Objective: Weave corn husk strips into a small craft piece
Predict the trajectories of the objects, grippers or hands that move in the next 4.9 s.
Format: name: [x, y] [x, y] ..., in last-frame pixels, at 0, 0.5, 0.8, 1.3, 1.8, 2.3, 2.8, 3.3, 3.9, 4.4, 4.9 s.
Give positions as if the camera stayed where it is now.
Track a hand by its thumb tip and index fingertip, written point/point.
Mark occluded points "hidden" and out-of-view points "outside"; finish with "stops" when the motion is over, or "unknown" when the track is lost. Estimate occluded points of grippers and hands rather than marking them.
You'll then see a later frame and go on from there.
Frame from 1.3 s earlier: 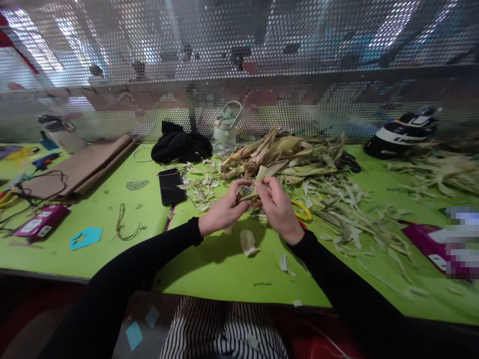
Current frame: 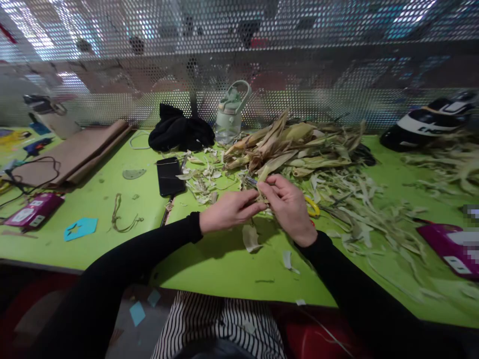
corn husk strip craft piece: [260, 191] [264, 193] [262, 190] [250, 183] [251, 186] [249, 187] [248, 186] [252, 190] [252, 194] [255, 200] [259, 203]
left hand: [266, 204]/[252, 209] [270, 208]/[255, 213] [268, 205]/[265, 206] [248, 182]/[250, 187] [254, 188]/[261, 188] [252, 186]/[259, 186] [248, 181]/[256, 184] [257, 189]/[260, 188] [255, 191]/[260, 194] [259, 197]/[260, 202] [263, 202]/[261, 211]
right hand: [258, 183]/[263, 191] [260, 180]/[263, 187] [260, 185]/[260, 181] [269, 181]/[269, 186] [248, 203]/[258, 213] [243, 206]/[251, 216] [247, 195]/[250, 202] [249, 201]/[258, 214] [257, 180]/[264, 201] [261, 180]/[271, 202] [252, 187]/[257, 193]

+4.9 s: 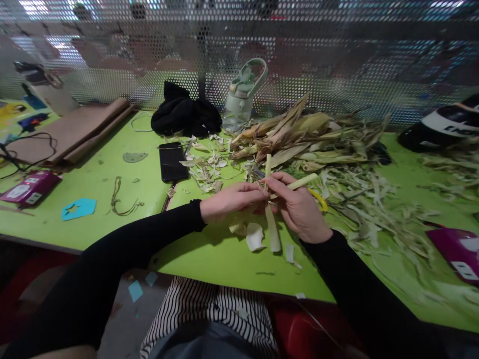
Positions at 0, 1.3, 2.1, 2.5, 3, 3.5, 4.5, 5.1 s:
corn husk strip craft piece: [268, 195] [264, 183] [267, 181] [262, 184] [265, 184] [262, 173] [258, 167] [252, 194]
left hand: [272, 194]/[269, 204] [258, 184]/[259, 184] [238, 162]/[246, 158] [269, 185]/[271, 184] [261, 187]/[260, 187] [258, 180]/[265, 176] [256, 164]/[254, 170] [249, 194]/[251, 195]
right hand: [263, 178]/[266, 185] [257, 189]/[258, 190] [263, 183]/[266, 190] [260, 190]/[261, 195] [265, 187]/[266, 193] [268, 177]/[264, 181] [259, 166]/[263, 172] [256, 194]/[258, 194]

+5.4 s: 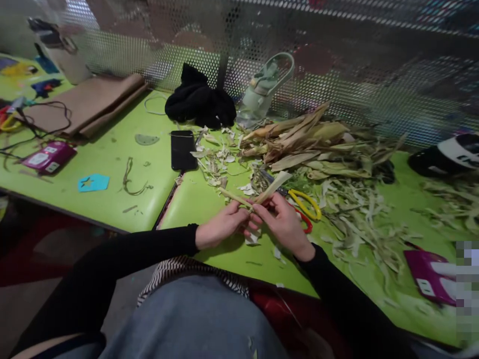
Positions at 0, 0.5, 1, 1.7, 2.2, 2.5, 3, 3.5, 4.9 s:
corn husk strip craft piece: [252, 205] [253, 192] [260, 193] stops
left hand: [251, 210]/[255, 206] [253, 194]/[251, 193] [265, 191]/[268, 190] [258, 188]/[263, 190] [258, 187]/[260, 191] [258, 188]/[264, 192] [261, 191]/[262, 190] stops
right hand: [253, 203]/[256, 204] [245, 209]/[253, 214] [251, 205]/[259, 218] [247, 204]/[256, 216] [245, 204]/[254, 216] [246, 204]/[254, 215] [249, 205]/[257, 217] [248, 208]/[256, 219] [251, 208]/[259, 221]

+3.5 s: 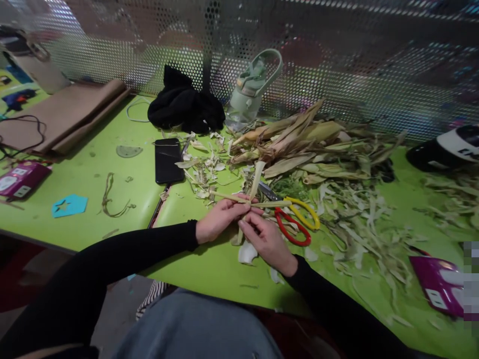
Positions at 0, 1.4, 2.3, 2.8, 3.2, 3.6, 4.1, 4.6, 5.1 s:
corn husk strip craft piece: [251, 203] [250, 207] [250, 208] [249, 203] [250, 203] [266, 198] [267, 194] [266, 197] [264, 189]
left hand: [255, 205]/[254, 205] [254, 208]/[252, 206] [255, 210]/[253, 205] [254, 208]/[254, 205] [256, 206]/[256, 205] [276, 198]/[275, 202] [275, 197]/[280, 202] [275, 195]/[274, 201] [266, 189]/[275, 195]
right hand: [239, 222]/[248, 234] [243, 223]/[251, 236] [242, 223]/[250, 236] [242, 221]/[250, 233] [242, 219]/[251, 232] [255, 214]/[263, 229] [255, 210]/[261, 227] [253, 214]/[264, 230] [275, 192]/[268, 190]

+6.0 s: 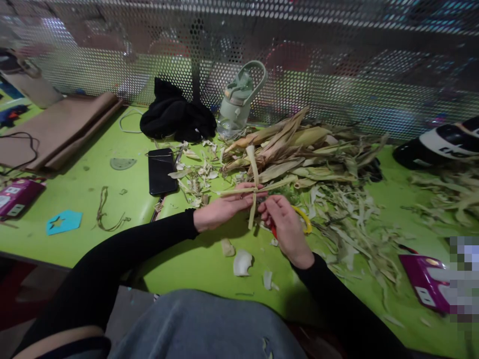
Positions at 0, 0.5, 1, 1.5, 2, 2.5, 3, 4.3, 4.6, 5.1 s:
corn husk strip craft piece: [255, 190] [257, 195] [252, 198] [255, 201] [257, 194] [254, 194] [258, 198] [260, 206] [264, 208] [267, 210]
left hand: [259, 200]/[267, 191] [255, 196]/[257, 194] [260, 200]/[259, 195] [263, 201]/[262, 199] [257, 198]/[256, 189] [255, 196]/[260, 189] [257, 203]/[263, 199] [266, 206]/[264, 200] [262, 212]/[267, 209] [270, 217]/[267, 212]
right hand: [265, 200]/[264, 205] [265, 203]/[267, 205] [263, 208]/[264, 200] [255, 225]/[246, 226] [279, 200]/[267, 202] [252, 217]/[238, 210] [264, 210]/[263, 206] [267, 216]/[262, 210] [266, 209]/[266, 213] [266, 210]/[266, 211]

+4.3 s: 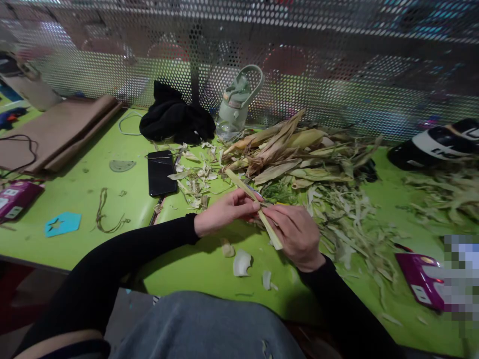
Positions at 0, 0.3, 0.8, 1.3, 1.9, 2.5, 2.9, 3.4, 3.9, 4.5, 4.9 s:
corn husk strip craft piece: [259, 206] [263, 208] [265, 211] [264, 215] [258, 210] [260, 209] [257, 215] [254, 215] [253, 218] [258, 219] [263, 220]
left hand: [265, 206]/[262, 201] [261, 212]/[266, 209] [269, 217]/[265, 213] [269, 211]/[262, 214] [259, 221]/[252, 223] [260, 209]/[255, 223] [254, 214]/[246, 225] [252, 214]/[252, 227] [256, 215]/[256, 228] [252, 223]/[255, 229] [260, 227]/[264, 227]
right hand: [266, 216]/[261, 211] [265, 210]/[265, 213] [264, 211]/[265, 211] [268, 220]/[263, 216] [258, 216]/[258, 207] [261, 215]/[259, 212] [264, 220]/[249, 212] [261, 220]/[252, 214] [262, 226]/[252, 221] [264, 221]/[262, 225] [268, 224]/[264, 227]

